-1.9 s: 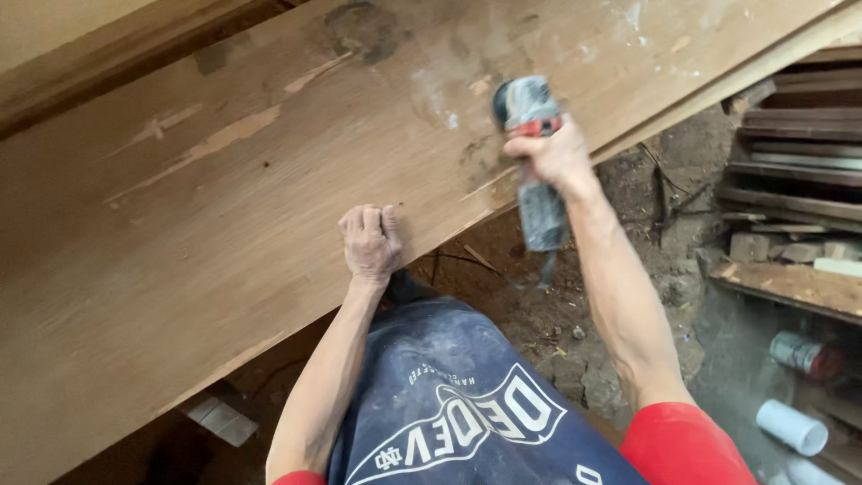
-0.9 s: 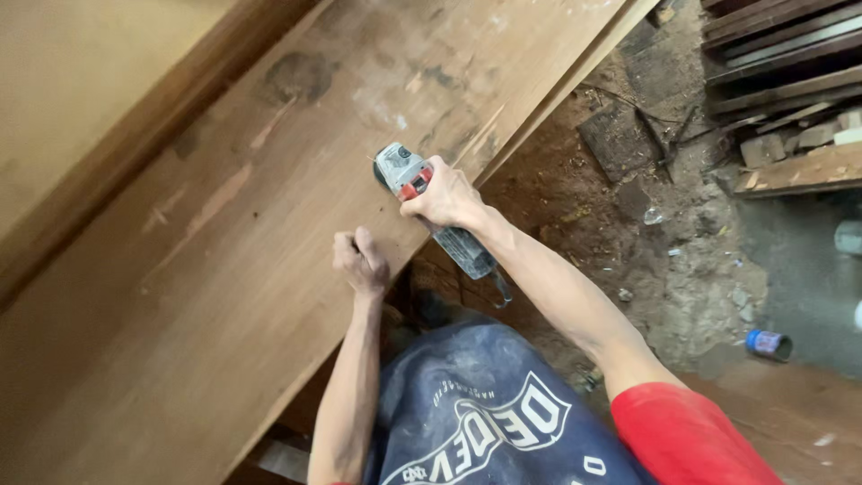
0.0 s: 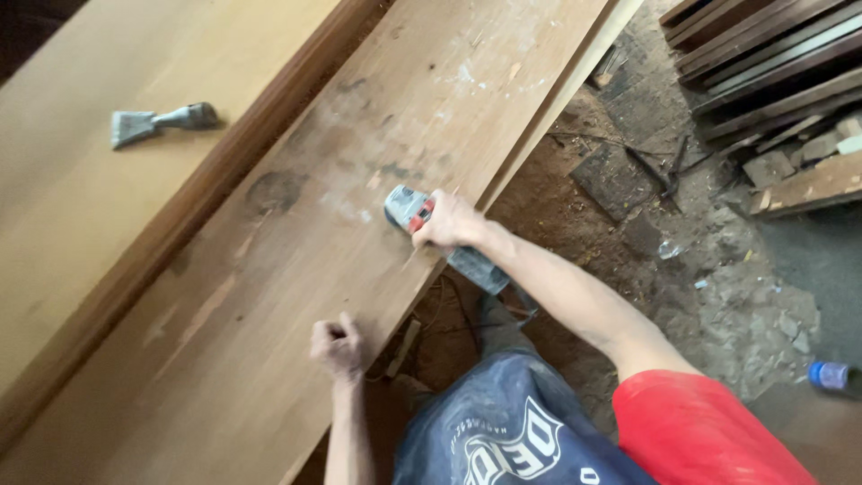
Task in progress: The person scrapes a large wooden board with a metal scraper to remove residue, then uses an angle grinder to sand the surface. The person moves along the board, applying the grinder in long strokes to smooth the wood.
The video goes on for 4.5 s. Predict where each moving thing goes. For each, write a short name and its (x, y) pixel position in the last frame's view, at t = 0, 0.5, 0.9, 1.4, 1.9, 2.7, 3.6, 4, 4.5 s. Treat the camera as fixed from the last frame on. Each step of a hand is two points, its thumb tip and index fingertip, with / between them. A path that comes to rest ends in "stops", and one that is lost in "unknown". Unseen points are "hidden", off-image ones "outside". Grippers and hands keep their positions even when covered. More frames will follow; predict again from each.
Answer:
grey and red angle grinder: (442, 237) (591, 43) (511, 77) outside (438, 55) (396, 41) (442, 84) (524, 123) (652, 23)
left hand: (342, 313)/(340, 333) (442, 167)/(426, 155) (473, 129)/(449, 111) (471, 119)/(442, 106) (466, 125)/(452, 114) (342, 223)/(325, 227) (343, 223)/(325, 231) (416, 171)/(401, 168) (509, 105)/(476, 88)
right hand: (414, 243)/(435, 209) (564, 40)/(566, 31) (491, 82)/(498, 57) outside (414, 68)/(414, 54) (367, 47)/(364, 31) (419, 85)/(426, 68) (508, 127)/(513, 97) (639, 16)/(642, 9)

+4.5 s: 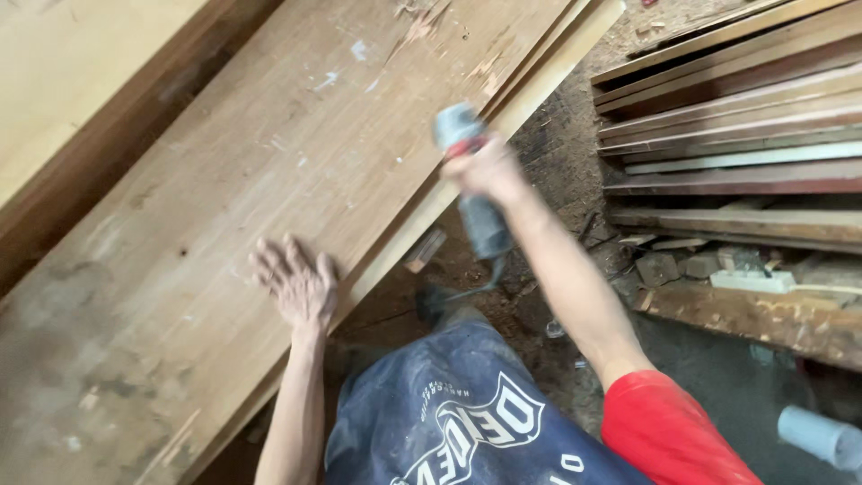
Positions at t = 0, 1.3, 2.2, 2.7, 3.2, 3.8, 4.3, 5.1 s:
grey and red angle grinder: (473, 178) (438, 136) (409, 136) (414, 80) (413, 61) (375, 110) (451, 58) (355, 101)
left hand: (325, 258)/(286, 239) (365, 200)/(325, 181) (344, 218)/(307, 202) (311, 234)/(277, 222) (313, 235)/(278, 221) (297, 220)/(252, 209) (294, 221)/(252, 210) (291, 211)/(253, 200)
right hand: (453, 174)/(466, 157) (415, 144)/(425, 104) (387, 148)/(404, 102) (379, 78)/(408, 38) (386, 65)/(396, 53) (345, 117)/(372, 77) (421, 46)/(424, 35) (322, 108)/(346, 62)

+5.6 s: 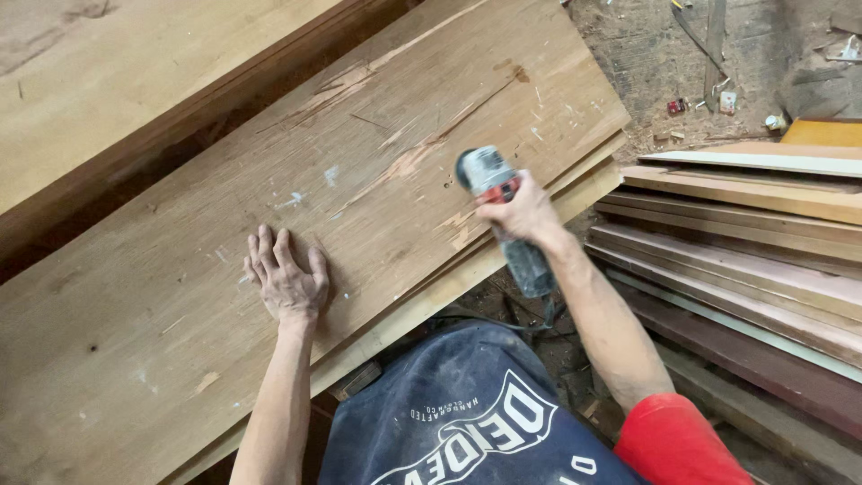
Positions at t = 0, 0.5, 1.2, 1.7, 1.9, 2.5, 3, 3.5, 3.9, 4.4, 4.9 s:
grey and red angle grinder: (506, 218) (546, 124) (385, 223) (379, 140) (426, 108) (309, 183) (376, 141) (367, 166) (561, 149) (396, 276) (594, 312)
left hand: (314, 252)/(284, 231) (312, 257)/(282, 235) (308, 260)/(275, 237) (306, 260)/(274, 239) (304, 259)/(272, 238) (302, 257)/(273, 237) (304, 250)/(276, 230) (294, 250)/(278, 229) (293, 249)/(277, 229) (292, 252)/(274, 239) (411, 260)/(386, 223)
right hand: (481, 213)/(511, 183) (526, 103)/(530, 96) (356, 229)/(379, 182) (350, 139)/(366, 121) (393, 93)/(398, 81) (272, 193)/(301, 145) (343, 136)/(358, 116) (336, 165)/(370, 128) (539, 130)/(543, 124) (374, 286)/(393, 235) (596, 291)/(590, 274)

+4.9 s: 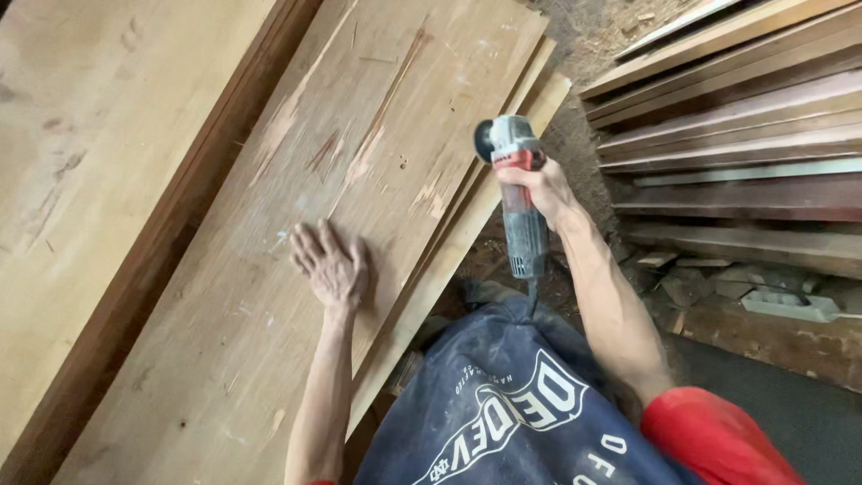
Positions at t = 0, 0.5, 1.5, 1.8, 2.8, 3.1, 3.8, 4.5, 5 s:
grey and red angle grinder: (519, 193) (534, 152) (472, 137) (476, 129) (517, 153) (553, 129) (568, 118) (458, 138) (386, 206)
large brown wooden board: (303, 256) (303, 256) (311, 253) (317, 268) (329, 282) stops
long thin wood splinter: hidden hidden hidden hidden (434, 76) (492, 28) (498, 48) (204, 235) (204, 235)
left hand: (354, 238)/(318, 219) (355, 142)/(328, 120) (267, 168)/(222, 161) (297, 171)/(243, 161) (425, 130)/(418, 132) (464, 101)/(462, 101) (486, 133)/(485, 137) (465, 202)/(436, 192) (473, 218)/(434, 219)
right hand: (505, 173)/(502, 162) (570, 121)/(524, 123) (485, 105)/(455, 110) (495, 103)/(464, 111) (536, 125)/(506, 127) (577, 104)/(542, 107) (596, 91)/(556, 101) (482, 102)/(441, 122) (377, 209)/(383, 197)

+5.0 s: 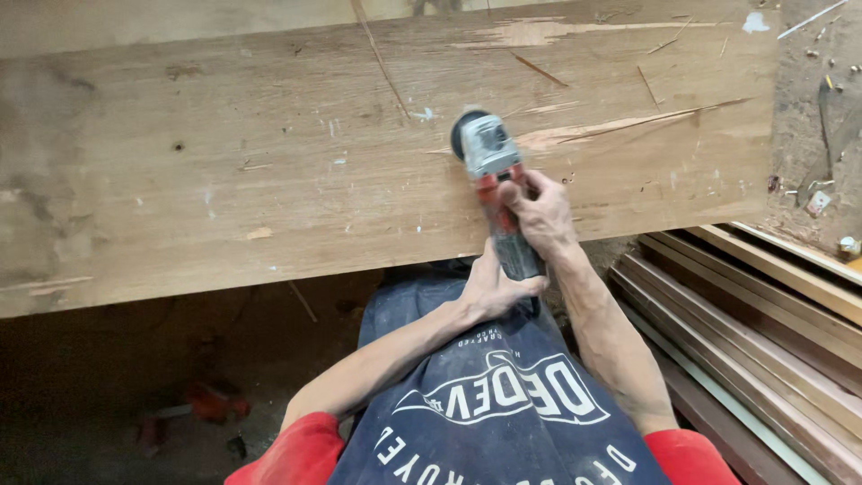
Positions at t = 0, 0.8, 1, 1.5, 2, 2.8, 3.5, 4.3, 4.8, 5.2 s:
grey and red angle grinder: (500, 193) (585, 160) (541, 177) (511, 208) (556, 260) (760, 217) (733, 239) (737, 147) (748, 117) (725, 117)
left hand: (541, 284)/(509, 242) (434, 185)/(434, 168) (426, 191)/(432, 176) (426, 191)/(424, 182) (445, 205)/(439, 193) (612, 181)/(612, 154) (610, 163)/(606, 167) (548, 137)/(534, 101) (555, 130)/(540, 95) (553, 130)/(538, 94)
right hand: (501, 192)/(504, 182) (559, 153)/(571, 137) (521, 172)/(548, 149) (494, 209)/(522, 188) (540, 259)/(560, 246) (754, 201)/(754, 199) (731, 217)/(735, 214) (730, 123)/(732, 119) (746, 87)/(747, 83) (716, 92)/(721, 92)

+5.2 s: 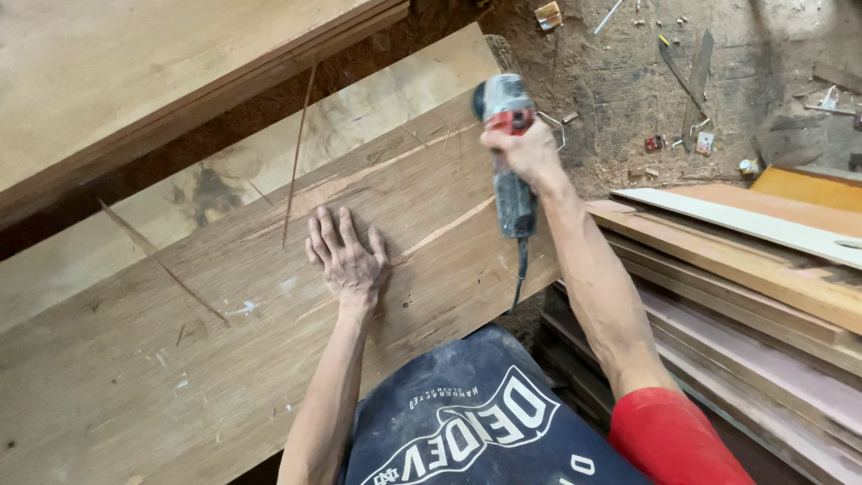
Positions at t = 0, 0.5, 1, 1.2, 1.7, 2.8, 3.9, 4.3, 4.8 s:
grey and red angle grinder: (510, 154) (522, 132) (534, 130) (517, 143) (529, 133) (489, 168) (470, 148) (398, 196) (384, 200)
left hand: (373, 230)/(340, 208) (370, 228)/(338, 205) (373, 225)/(341, 202) (374, 224)/(344, 201) (373, 224)/(344, 200) (373, 224)/(346, 201) (365, 228)/(334, 206) (318, 251)/(279, 236) (303, 252)/(256, 234)
right hand: (486, 140)/(497, 132) (506, 109)/(511, 103) (512, 109)/(517, 106) (500, 127)/(508, 117) (507, 113)/(514, 110) (470, 165)/(499, 148) (444, 139)/(448, 127) (370, 195)/(376, 183) (353, 192)/(364, 182)

